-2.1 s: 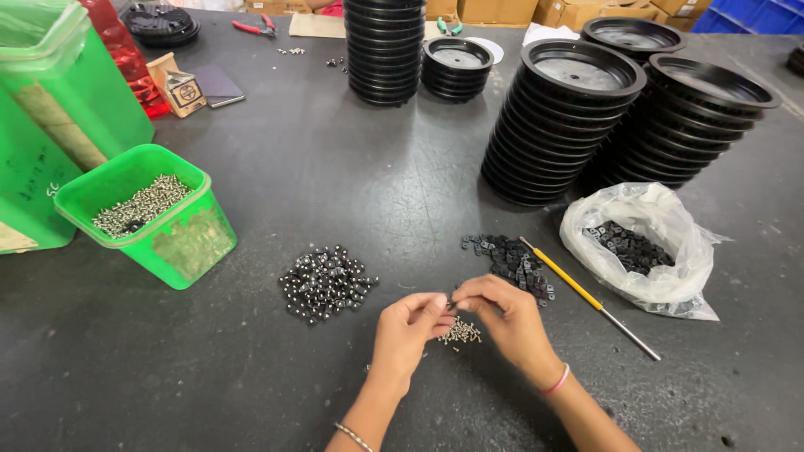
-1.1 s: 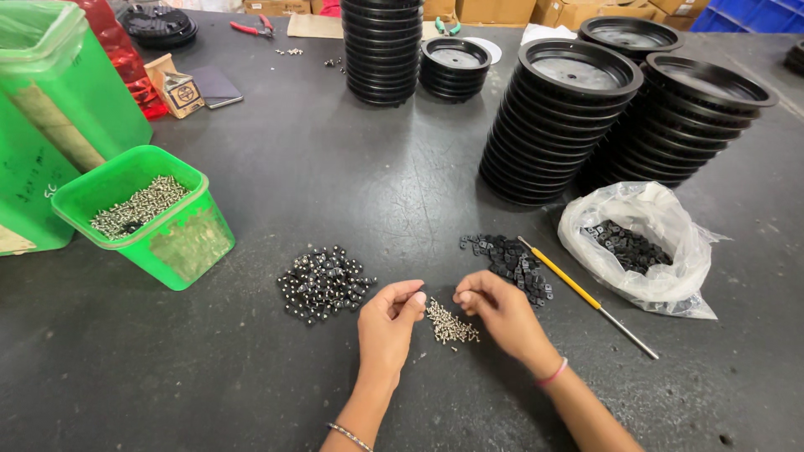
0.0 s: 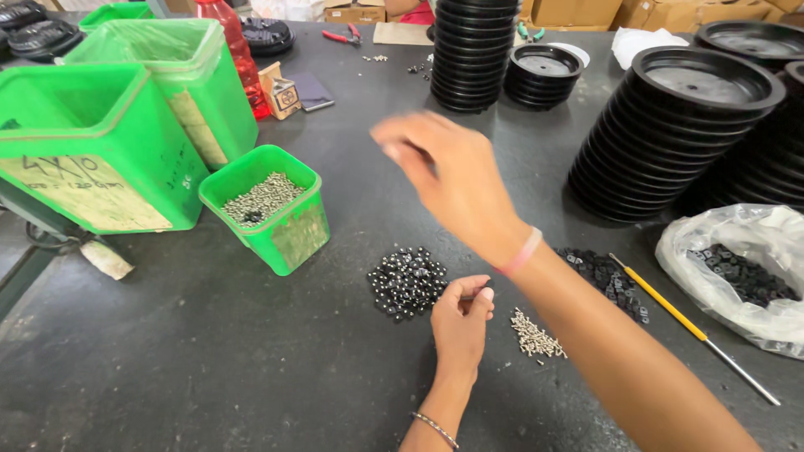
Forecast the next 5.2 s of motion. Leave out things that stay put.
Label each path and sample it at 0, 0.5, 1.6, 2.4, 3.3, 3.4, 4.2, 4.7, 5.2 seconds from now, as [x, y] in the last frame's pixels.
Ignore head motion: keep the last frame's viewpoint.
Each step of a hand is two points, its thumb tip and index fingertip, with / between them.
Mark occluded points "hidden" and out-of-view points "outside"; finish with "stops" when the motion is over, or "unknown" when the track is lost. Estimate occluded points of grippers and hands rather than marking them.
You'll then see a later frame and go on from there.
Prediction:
small black plastic clip: [487, 285] [490, 285] [508, 302] [517, 307] [518, 305] [518, 307] [487, 288] [495, 291] [483, 293]
left hand: [490, 293]/[489, 281] [488, 294]/[487, 283] [504, 309]/[501, 301] [511, 313]/[510, 305] [513, 311]/[514, 303] [514, 310]/[514, 304] [486, 293]/[489, 284] [494, 298]/[499, 292] [486, 296]/[489, 297]
right hand: [396, 153]/[386, 138] [524, 314]/[513, 301] [518, 310]/[516, 303] [523, 314]/[516, 305] [522, 308]/[521, 303] [519, 309]/[520, 304] [510, 315]/[511, 308] [537, 290]/[538, 289] [533, 298]/[523, 291]

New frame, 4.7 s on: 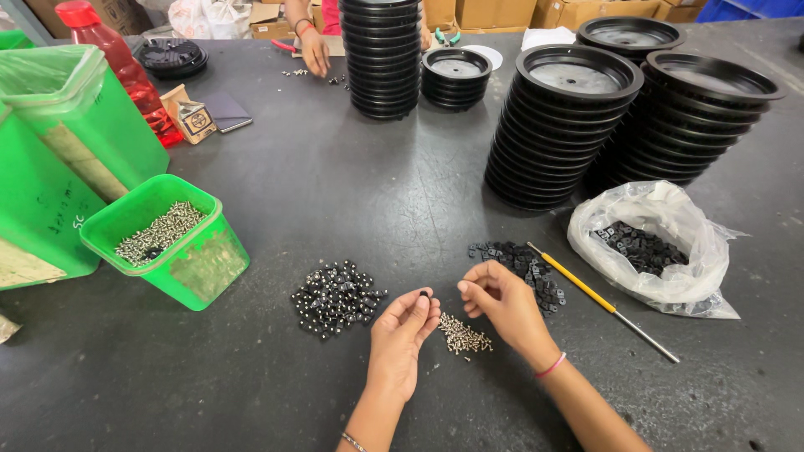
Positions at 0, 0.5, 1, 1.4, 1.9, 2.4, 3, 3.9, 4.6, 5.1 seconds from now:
yellow-handled metal rod tool: [603, 303] [603, 303] [603, 303] [603, 303] [603, 303] [603, 303] [549, 287] [516, 293] [518, 287] [516, 286]
small black plastic clip: [425, 294] [414, 297] [437, 298] [441, 302] [446, 311] [445, 303] [408, 287] [410, 289] [412, 295] [415, 299]
left hand: [423, 300]/[430, 294] [416, 299]/[420, 300] [433, 305]/[435, 299] [440, 307]/[438, 305] [449, 316]/[445, 314] [441, 309]/[441, 295] [406, 292]/[411, 280] [407, 293]/[411, 283] [412, 298]/[415, 289] [416, 303]/[418, 295]
right hand: [465, 286]/[467, 286] [459, 296]/[451, 290] [450, 304]/[447, 299] [452, 303]/[451, 299] [454, 308]/[449, 307] [466, 299]/[455, 298] [507, 267]/[507, 252] [466, 299]/[465, 284] [473, 298]/[468, 286] [471, 299]/[468, 294]

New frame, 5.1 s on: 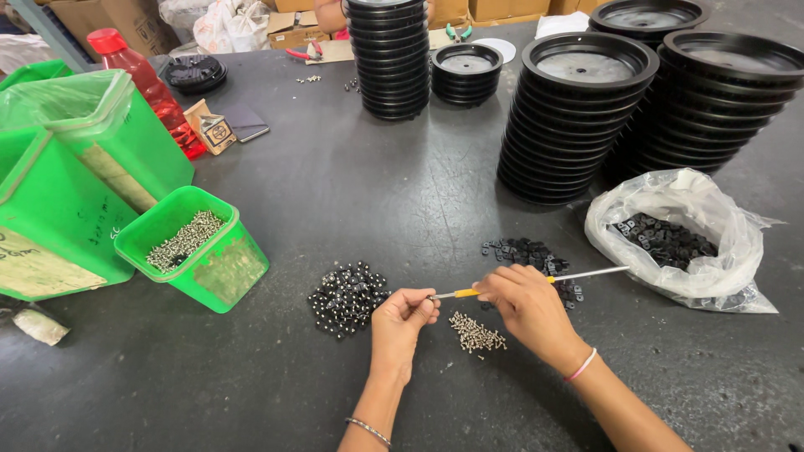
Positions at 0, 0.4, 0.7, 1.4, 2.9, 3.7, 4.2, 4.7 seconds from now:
yellow-handled metal rod tool: [529, 282] [531, 289] [626, 282] stops
small black plastic clip: hidden hidden hidden [484, 296] [453, 297] [457, 301] [444, 288] [440, 289]
left hand: [432, 301]/[434, 293] [433, 296]/[435, 286] [347, 289]/[342, 269] [451, 305]/[447, 288] [448, 300]/[449, 292] [450, 306]/[450, 299] [442, 296]/[442, 290] [439, 296]/[440, 286]
right hand: [485, 296]/[482, 292] [490, 297]/[484, 286] [572, 255]/[573, 247] [487, 298]/[486, 291] [467, 300]/[460, 291] [468, 305]/[460, 295] [465, 314]/[462, 304] [465, 302]/[462, 299]

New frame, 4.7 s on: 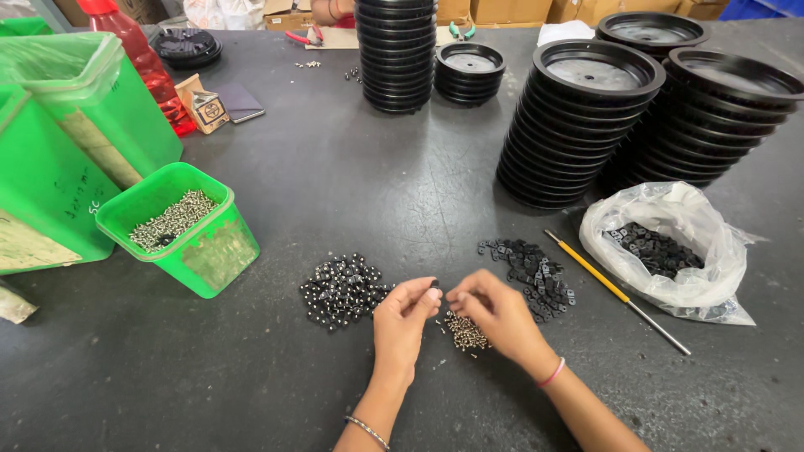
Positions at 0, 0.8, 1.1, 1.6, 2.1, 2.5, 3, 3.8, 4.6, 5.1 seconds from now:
small black plastic clip: [435, 285] [450, 295] [451, 296] [453, 299] [457, 302] [457, 309] [458, 312] hidden hidden hidden
small black plastic clip: hidden hidden hidden hidden hidden hidden hidden [483, 308] [443, 297] [451, 300]
left hand: [433, 292]/[435, 282] [448, 302]/[447, 295] [449, 304]/[448, 297] [450, 306]/[450, 301] [454, 307]/[453, 303] [452, 313]/[452, 309] [454, 314]/[453, 311] [434, 301]/[430, 287] [441, 302]/[439, 291] [447, 305]/[445, 296]
right hand: [459, 300]/[456, 296] [462, 299]/[456, 290] [461, 300]/[457, 292] [463, 300]/[455, 290] [465, 302]/[460, 295] [462, 307]/[465, 305] [461, 307]/[464, 306] [485, 311]/[483, 302] [471, 312]/[469, 307] [461, 304]/[462, 295]

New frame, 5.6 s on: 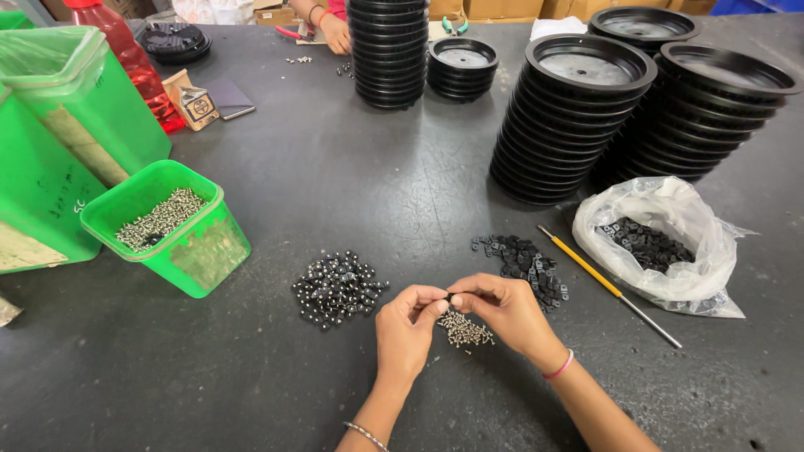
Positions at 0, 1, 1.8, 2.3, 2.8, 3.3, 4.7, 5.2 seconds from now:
small black plastic clip: [448, 299] [432, 283] [444, 290] [449, 294] [453, 297] [457, 300] hidden hidden
small black plastic clip: hidden hidden hidden hidden hidden hidden [470, 287] [432, 291]
left hand: [442, 302]/[442, 295] [430, 291]/[431, 279] [439, 295]/[439, 291] [446, 301]/[446, 293] [448, 304]/[448, 295] [449, 306]/[451, 300] [439, 305]/[436, 289] [430, 295]/[430, 288]
right hand: [457, 301]/[452, 293] [452, 296]/[451, 292] [456, 299]/[456, 291] [460, 297]/[462, 283] [460, 297]/[468, 282] [464, 301]/[462, 295] [474, 294]/[480, 288] [458, 304]/[453, 293]

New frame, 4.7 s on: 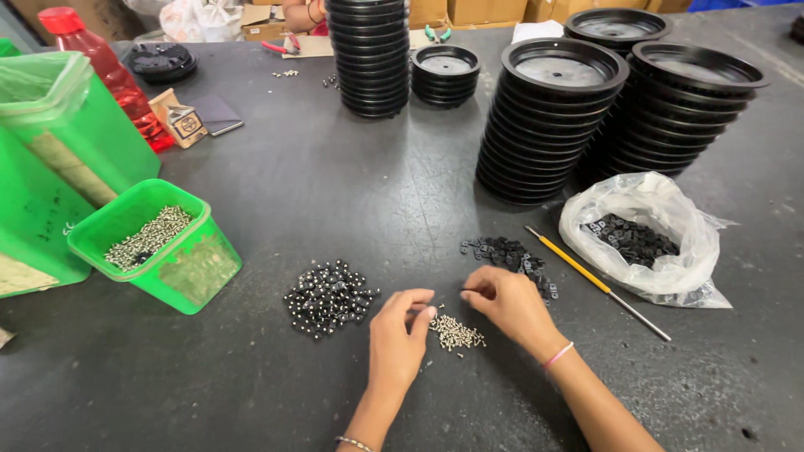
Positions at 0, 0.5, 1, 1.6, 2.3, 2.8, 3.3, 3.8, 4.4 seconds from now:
small black plastic clip: [462, 290] [424, 295] [421, 294] [435, 297] [439, 300] [417, 287] [409, 287] [413, 289] [430, 294]
left hand: [431, 309]/[428, 293] [422, 299]/[423, 293] [421, 299]/[418, 290] [431, 304]/[429, 297] [434, 308]/[434, 301] [410, 291]/[409, 290] [409, 293]/[408, 283] [414, 294]/[416, 286] [428, 301]/[426, 292]
right hand: [466, 297]/[471, 290] [451, 307]/[445, 297] [446, 304]/[445, 296] [443, 304]/[444, 297] [449, 303]/[441, 295] [433, 327]/[436, 301] [436, 321]/[436, 317] [434, 322]/[435, 317] [458, 291]/[451, 280]

